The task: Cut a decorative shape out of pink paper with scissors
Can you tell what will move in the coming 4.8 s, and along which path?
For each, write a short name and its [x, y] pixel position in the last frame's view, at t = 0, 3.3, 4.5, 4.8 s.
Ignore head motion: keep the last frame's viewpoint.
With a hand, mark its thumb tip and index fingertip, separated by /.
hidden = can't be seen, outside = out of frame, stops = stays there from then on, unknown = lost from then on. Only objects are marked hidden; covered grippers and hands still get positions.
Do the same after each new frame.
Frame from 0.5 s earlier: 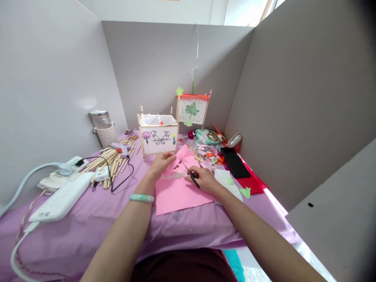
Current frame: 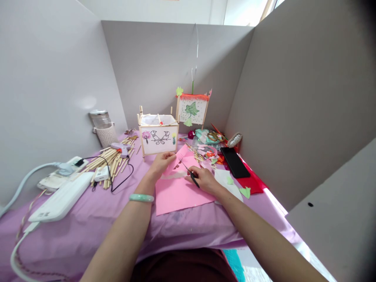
small pink paper piece with cutouts: [179, 160] [171, 156] [175, 161] [176, 161]
left hand: [179, 156]/[178, 158] [171, 153]/[173, 154] [178, 157]/[177, 159] [178, 158]/[176, 160]

